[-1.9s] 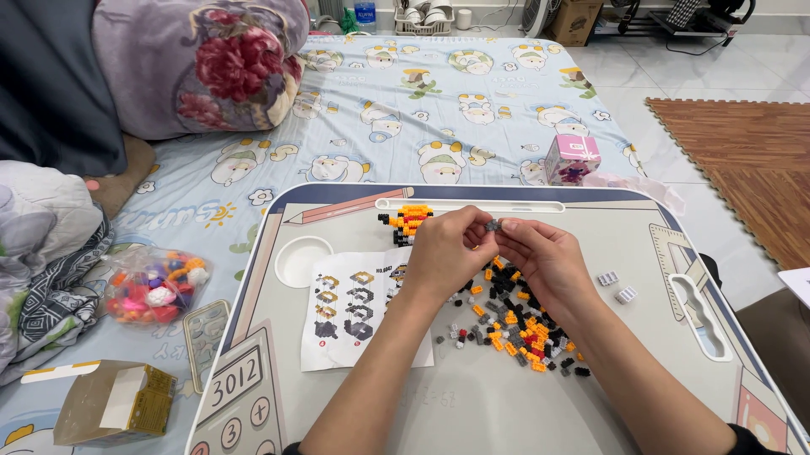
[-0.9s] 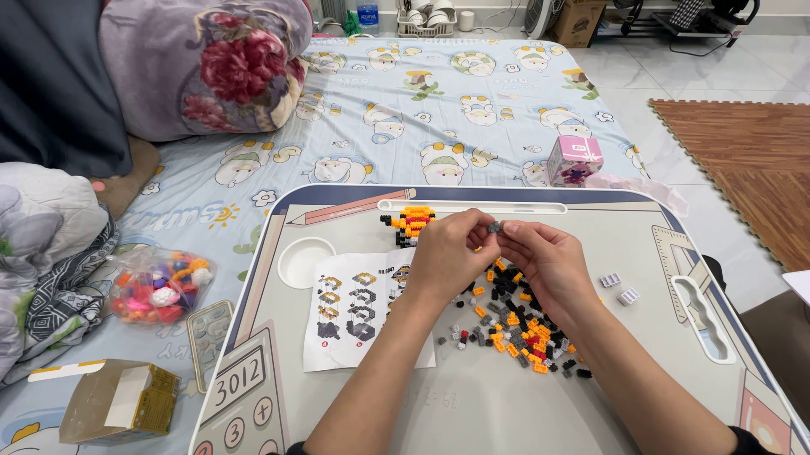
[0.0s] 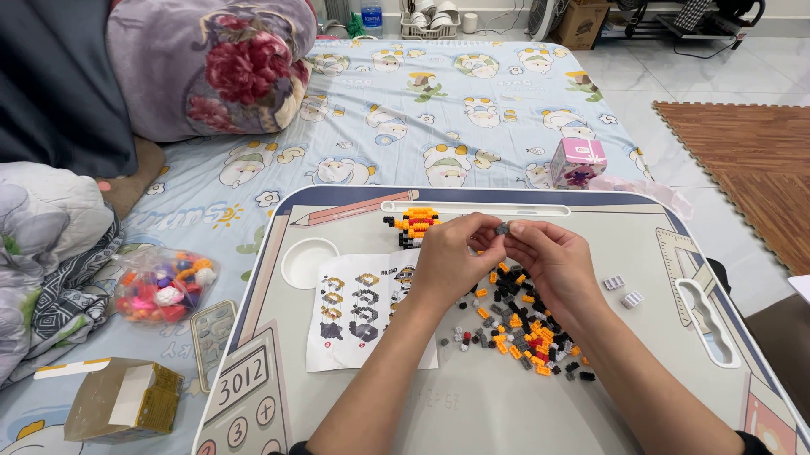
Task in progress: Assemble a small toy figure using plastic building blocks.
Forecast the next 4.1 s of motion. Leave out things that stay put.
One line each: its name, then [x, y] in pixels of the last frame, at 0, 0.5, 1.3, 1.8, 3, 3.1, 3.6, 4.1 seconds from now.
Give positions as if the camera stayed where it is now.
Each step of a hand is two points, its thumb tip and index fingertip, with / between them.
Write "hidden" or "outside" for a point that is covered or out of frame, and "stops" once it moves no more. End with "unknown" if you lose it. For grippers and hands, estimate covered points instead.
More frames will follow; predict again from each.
small gray block assembly: [501, 229] [505, 234] [499, 232] [490, 235] [504, 254] stops
small orange block: hidden hidden hidden [476, 295] [516, 242] [516, 244] [512, 247] [511, 248]
left hand: [501, 239]/[501, 224] [501, 245]/[507, 235] [499, 238]/[494, 234] [486, 245]/[486, 239] [506, 263]/[510, 242] [505, 265]/[508, 242] [507, 263]/[502, 246] [510, 266]/[504, 248]
right hand: [514, 228]/[510, 225] [513, 241]/[513, 229] [510, 256]/[508, 241] [480, 304]/[483, 290] [525, 242]/[516, 239] [523, 245]/[514, 241] [517, 246]/[510, 244] [518, 247]/[509, 247]

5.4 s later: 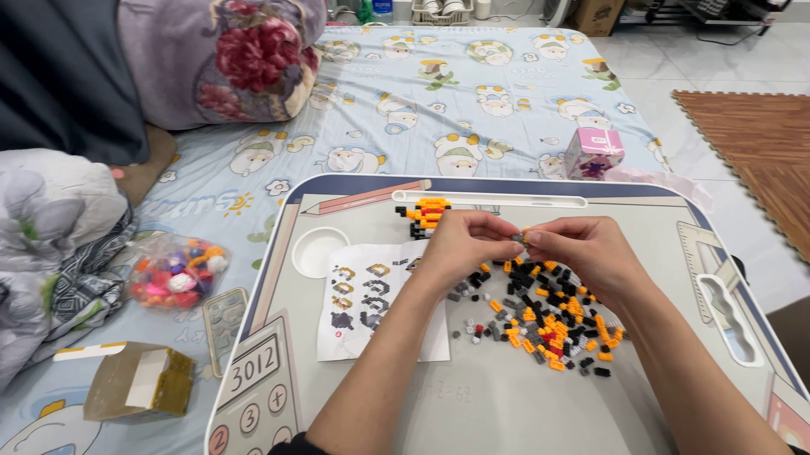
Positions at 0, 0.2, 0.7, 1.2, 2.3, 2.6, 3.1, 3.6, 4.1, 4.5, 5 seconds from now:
left hand: [520, 253]/[516, 232] [523, 252]/[518, 232] [526, 236]/[520, 238] [511, 233]/[513, 232] [508, 225]/[504, 224] [511, 222]/[505, 225] [514, 231]/[515, 224] [519, 232]/[521, 228] [520, 236]/[520, 230] stops
right hand: [531, 239]/[525, 234] [529, 240]/[525, 232] [528, 237]/[516, 233] [524, 257]/[520, 245] [505, 333]/[510, 327] [507, 309]/[506, 311] [527, 255]/[516, 245] [545, 223]/[535, 218] [537, 233]/[531, 220] [538, 224]/[534, 217] [535, 223]/[527, 224]

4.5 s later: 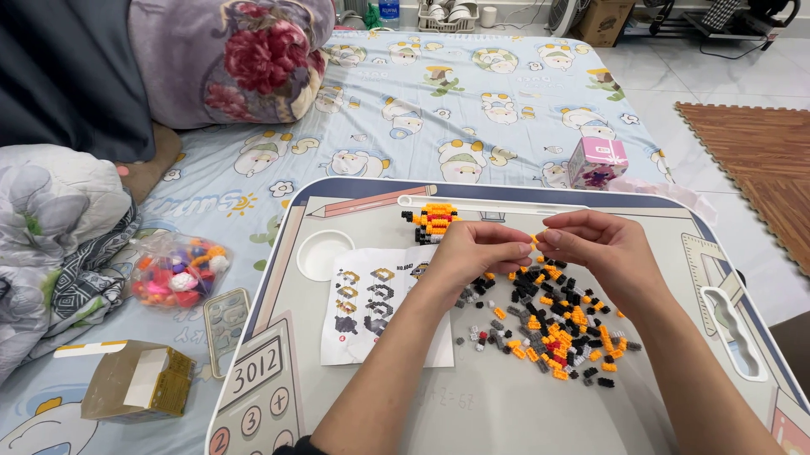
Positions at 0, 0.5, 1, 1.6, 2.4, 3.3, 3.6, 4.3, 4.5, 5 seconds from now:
right hand: [547, 235]/[543, 228] [543, 234]/[534, 235] [543, 233]/[536, 236] [542, 233]/[536, 233] [542, 232]/[536, 231] [537, 242]/[532, 241] [537, 245]/[526, 248] [514, 336]/[515, 326] [511, 333]/[516, 324] [518, 314]/[514, 308]

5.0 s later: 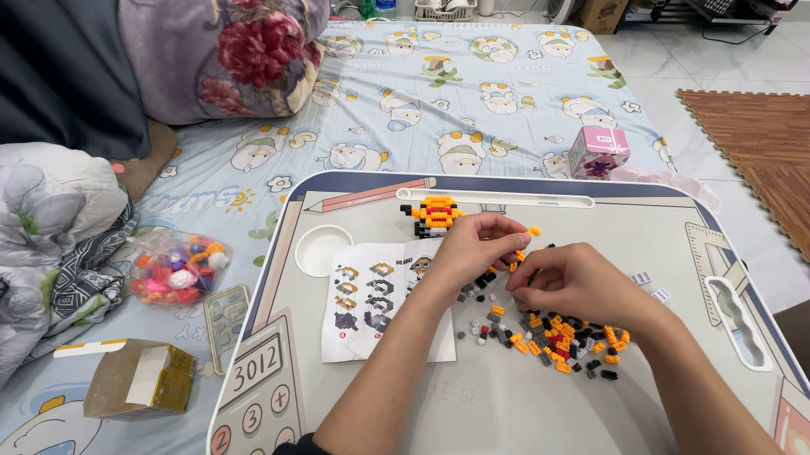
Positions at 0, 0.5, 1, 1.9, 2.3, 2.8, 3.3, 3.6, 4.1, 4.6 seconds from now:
small orange block: hidden hidden hidden hidden hidden hidden hidden hidden [503, 240] [429, 297]
left hand: [527, 240]/[526, 233] [526, 242]/[525, 235] [528, 238]/[527, 237] [529, 240]/[527, 239] [526, 242]/[525, 241] [527, 241]/[526, 240] [525, 239]/[525, 240] [520, 244]/[519, 245] [500, 244]/[499, 246] [424, 303]/[427, 300]
right hand: [518, 299]/[513, 294] [528, 286]/[517, 279] [519, 331]/[511, 337] [520, 329]/[516, 334] [583, 325]/[565, 310] [578, 306]/[566, 324] [589, 316]/[578, 318] [581, 274]/[572, 281] [575, 255]/[577, 271] [519, 292]/[512, 289]

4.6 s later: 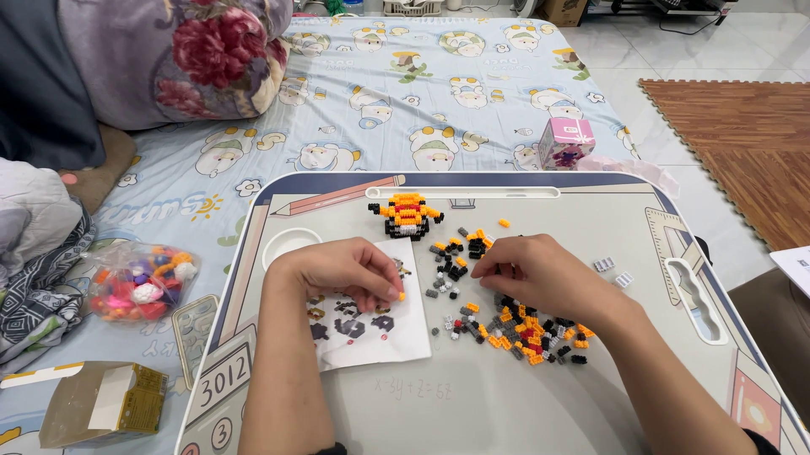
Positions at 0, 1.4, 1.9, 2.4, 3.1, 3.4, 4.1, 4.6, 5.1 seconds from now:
small orange block: [401, 296] [485, 233] [489, 228] [494, 235] [494, 225] stops
left hand: [396, 303]/[400, 300] [487, 250]/[486, 232] [493, 245]/[489, 230] [496, 246]/[496, 233] [495, 237]/[491, 222] stops
right hand: [488, 286]/[482, 283] [506, 232]/[503, 222] [512, 232]/[509, 221] [514, 229]/[508, 220] [514, 217]/[504, 216] [509, 218]/[496, 216] stops

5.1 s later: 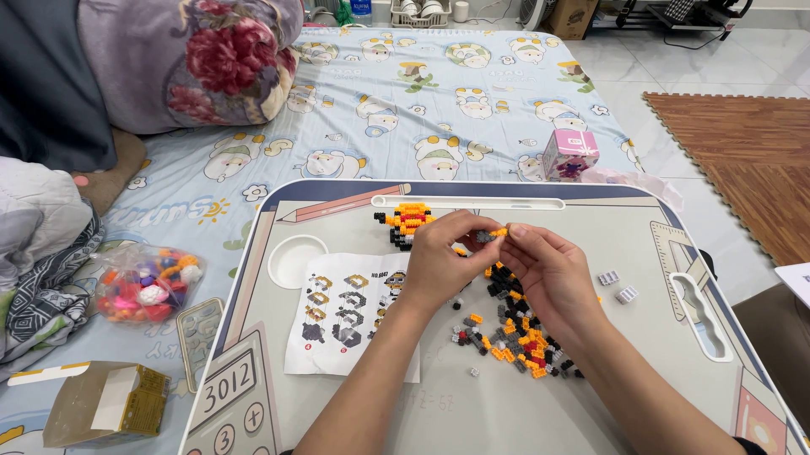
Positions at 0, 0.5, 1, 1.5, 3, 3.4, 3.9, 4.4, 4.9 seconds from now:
small gray block assembly: [483, 235] [485, 240] hidden hidden [512, 268] [502, 266] [507, 245] stops
small orange block: [499, 233] [500, 238] hidden hidden [505, 265] [505, 260] stops
left hand: [505, 241]/[501, 228] [504, 247]/[504, 233] [495, 247]/[495, 233] [501, 253]/[503, 236] [509, 250]/[504, 251] [507, 254]/[511, 242] [511, 275]/[506, 264] stops
right hand: [516, 230]/[507, 225] [511, 234]/[508, 227] [514, 260]/[511, 251] [474, 325]/[471, 317] [520, 248]/[519, 241] [513, 251]/[510, 238] stops

